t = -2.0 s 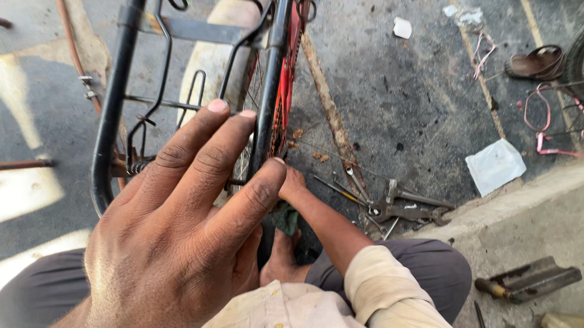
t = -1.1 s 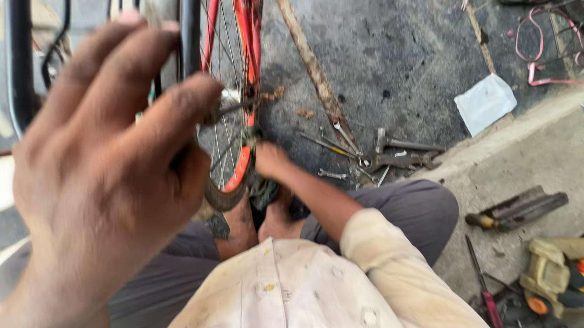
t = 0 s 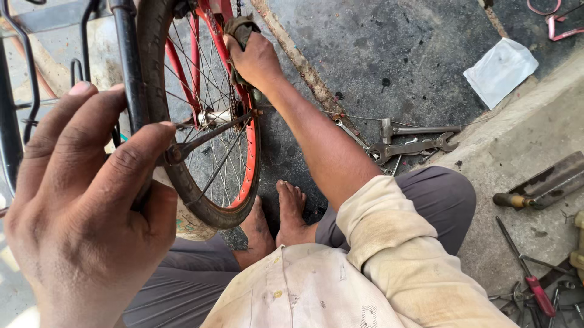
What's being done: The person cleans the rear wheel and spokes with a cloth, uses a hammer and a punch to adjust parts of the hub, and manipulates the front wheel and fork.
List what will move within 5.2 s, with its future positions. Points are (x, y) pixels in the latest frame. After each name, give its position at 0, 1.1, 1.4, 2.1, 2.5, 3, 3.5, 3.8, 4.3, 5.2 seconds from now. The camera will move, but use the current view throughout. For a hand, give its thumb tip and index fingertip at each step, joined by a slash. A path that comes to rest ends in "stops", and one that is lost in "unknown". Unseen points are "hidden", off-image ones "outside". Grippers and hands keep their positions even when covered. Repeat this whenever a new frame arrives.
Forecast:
dirty green cloth: (239, 36) (242, 57) (244, 52) (268, 148) (259, 137) (260, 162) (258, 235) (210, 255) (213, 176) (223, 173)
red bicycle: (187, 109) (188, 114) (189, 118) (205, 122) (206, 121) (199, 102) (195, 130) (195, 130) (203, 168) (283, 94)
left hand: (136, 183)/(156, 137) (138, 181)/(159, 135) (150, 174)/(163, 135) (122, 191)/(144, 147) (121, 182)/(138, 138) (145, 180)/(148, 145) (239, 277)/(206, 256) (210, 263)/(201, 237) (219, 182)/(206, 161) (256, 167)/(253, 144)
right hand: (232, 40)/(238, 48) (259, 67)/(254, 63) (265, 76)/(263, 68) (263, 179)/(263, 171) (268, 154)/(268, 147) (260, 185)/(262, 179) (260, 225)/(270, 196) (222, 303)/(217, 270) (75, 205)/outside (262, 154)/(242, 117)

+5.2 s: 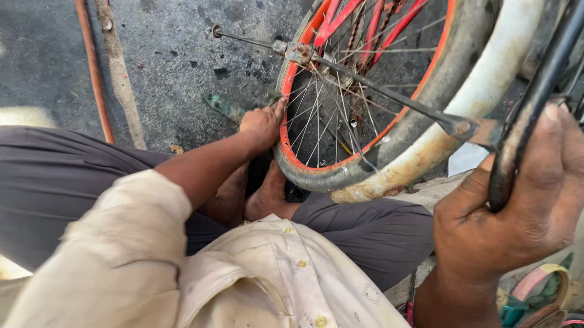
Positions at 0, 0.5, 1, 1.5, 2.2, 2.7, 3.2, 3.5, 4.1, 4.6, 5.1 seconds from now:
dirty green cloth: (233, 109) (287, 191) (278, 139) (292, 104) (278, 74) (289, 118) (280, 97) (287, 138) (292, 126) (277, 153) (279, 146)
red bicycle: (388, 82) (386, 82) (385, 79) (391, 82) (399, 86) (398, 95) (396, 92) (393, 92) (392, 94) (393, 83) (394, 89)
left hand: (273, 124)/(281, 99) (290, 173)/(301, 168) (279, 164)/(285, 145) (300, 124)/(286, 104) (270, 92)/(274, 71) (284, 136)/(297, 117) (280, 117)/(275, 103) (286, 166)/(288, 152) (285, 150)/(291, 137) (274, 139)/(277, 133) (288, 136)/(288, 129)
right hand: (500, 165)/(540, 124) (514, 178)/(548, 138) (517, 171)/(555, 128) (515, 164)/(551, 130) (528, 152)/(556, 116) (527, 158)/(555, 119) (524, 170)/(554, 123) (527, 161)/(560, 120) (525, 163)/(560, 125) (527, 162)/(567, 127) (524, 164)/(553, 132)

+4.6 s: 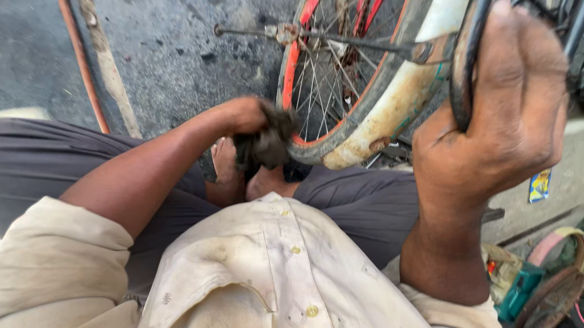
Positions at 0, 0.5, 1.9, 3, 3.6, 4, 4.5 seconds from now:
dirty green cloth: (269, 135) (272, 130) (277, 93) (283, 104) (244, 95) (290, 76) (267, 86)
red bicycle: (370, 47) (368, 55) (370, 42) (374, 53) (374, 45) (367, 42) (364, 35)
left hand: (265, 121)/(268, 115) (281, 119)/(280, 113) (278, 116)/(287, 98) (277, 119)/(283, 111) (238, 95)/(228, 75) (277, 98)/(283, 90) (258, 100)/(260, 92)
right hand: (473, 81)/(494, 31) (475, 87)/(486, 41) (488, 69)/(495, 25) (478, 75)/(487, 26) (485, 82)/(491, 25) (487, 78)/(488, 28) (492, 83)/(497, 32)

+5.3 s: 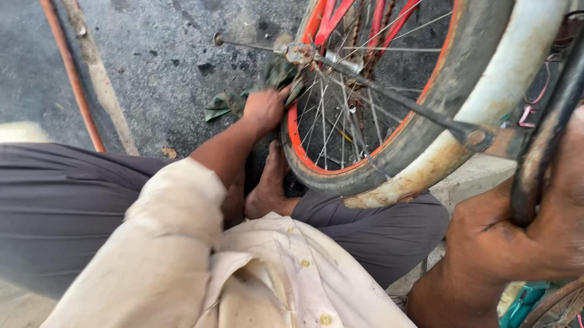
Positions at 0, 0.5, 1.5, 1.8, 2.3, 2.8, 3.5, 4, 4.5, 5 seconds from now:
dirty green cloth: (276, 80) (286, 65) (295, 81) (290, 85) (300, 96) (318, 117) (303, 136) (315, 144) (335, 144) (339, 104)
red bicycle: (392, 91) (394, 87) (393, 84) (394, 92) (400, 97) (401, 108) (401, 113) outside (515, 30) (451, 116)
left hand: (281, 102)/(288, 91) (291, 83)/(288, 76) (291, 79)/(292, 80) (299, 108)/(297, 97) (309, 111)/(304, 98) (316, 108)/(314, 117) (306, 149)/(314, 130) (307, 162)/(324, 147) (319, 150)/(344, 124) (327, 138)/(338, 111)
right hand: (548, 171)/(575, 117) (539, 176)/(552, 138) (544, 172)/(577, 126) (548, 167)/(577, 122) (558, 160)/(583, 119) (554, 168)/outside (549, 167)/(583, 123) (543, 174)/outside (543, 168)/outside (539, 168)/outside

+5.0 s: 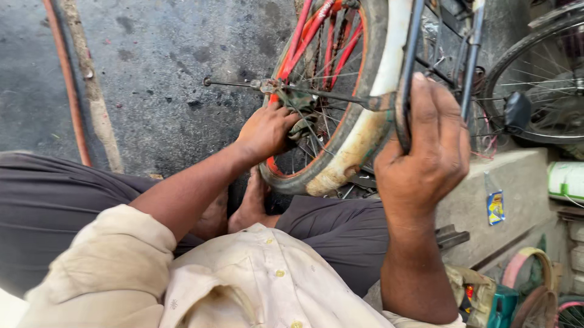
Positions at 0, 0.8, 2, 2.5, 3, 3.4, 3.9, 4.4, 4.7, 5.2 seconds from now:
dirty green cloth: (299, 118) (301, 115) (331, 66) (330, 65) (270, 116) (281, 142) (294, 126) (299, 105) (283, 139) (277, 111)
red bicycle: (351, 87) (337, 75) (338, 63) (340, 64) (334, 75) (352, 86) (357, 89) (346, 83) (342, 84) (329, 77)
left hand: (292, 146)/(299, 124) (296, 136)/(304, 112) (315, 74)/(318, 65) (320, 59)/(323, 51) (270, 131)/(270, 130) (273, 150)/(268, 136) (297, 142)/(298, 139) (307, 129)/(297, 125) (285, 145)/(276, 139) (284, 133)/(280, 126)
right hand: (407, 114)/(419, 85) (402, 110)/(413, 79) (395, 102)/(412, 76) (393, 105)/(410, 76) (404, 101)/(422, 76) (427, 107)/(445, 83) (432, 107)/(447, 78) (415, 100)/(428, 71) (411, 108)/(425, 79) (395, 98)/(409, 66)

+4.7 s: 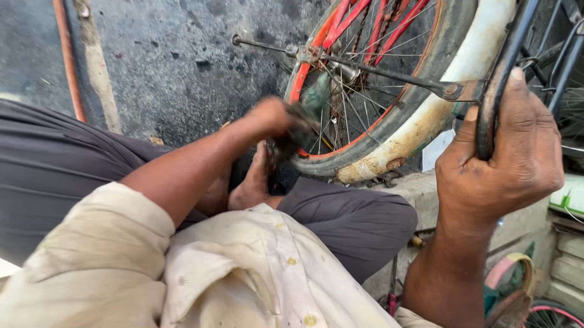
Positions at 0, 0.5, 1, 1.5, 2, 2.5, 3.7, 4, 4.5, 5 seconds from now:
dirty green cloth: (301, 120) (298, 87) (299, 123) (305, 91) (319, 130) (282, 114) (329, 140) (299, 128) (309, 136) (307, 110)
red bicycle: (397, 73) (383, 61) (389, 61) (394, 67) (400, 69) (407, 82) (398, 81) (405, 86) (407, 77) (413, 81)
left hand: (303, 126)/(293, 118) (302, 113)/(298, 104) (310, 135)/(309, 128) (305, 101)/(304, 101) (321, 145)/(321, 142) (295, 113)/(297, 106) (331, 152)/(327, 149) (302, 115)/(296, 113) (319, 130)/(310, 130) (312, 141)/(309, 137)
right hand: (480, 115)/(512, 82) (463, 100)/(497, 63) (475, 103)/(507, 63) (476, 103)/(508, 69) (495, 104)/(515, 70) (502, 118)/(524, 87) (498, 118)/(509, 89) (501, 121)/(511, 92) (500, 117)/(514, 87) (503, 117)/(519, 90)

